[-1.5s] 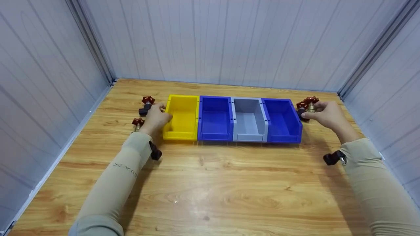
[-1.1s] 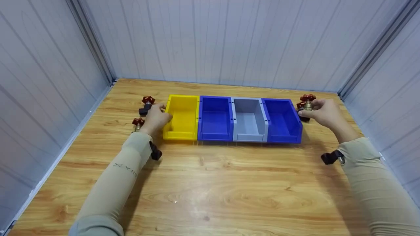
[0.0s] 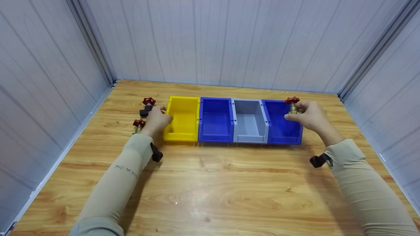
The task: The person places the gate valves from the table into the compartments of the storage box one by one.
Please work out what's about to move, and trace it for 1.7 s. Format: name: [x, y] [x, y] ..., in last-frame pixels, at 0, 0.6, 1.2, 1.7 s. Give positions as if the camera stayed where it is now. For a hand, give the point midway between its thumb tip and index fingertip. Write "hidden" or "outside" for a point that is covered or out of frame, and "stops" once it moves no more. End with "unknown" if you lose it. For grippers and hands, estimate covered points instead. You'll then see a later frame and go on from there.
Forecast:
brass gate valve with red handwheel: [293, 108] [285, 112] [280, 115] [275, 117]
right hand: [286, 111] [279, 115] [274, 118] [273, 120]

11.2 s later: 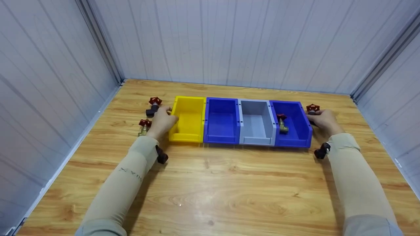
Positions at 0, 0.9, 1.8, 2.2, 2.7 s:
black gate valve with red handwheel: [313, 114] hidden [316, 108] [318, 106] [319, 103]

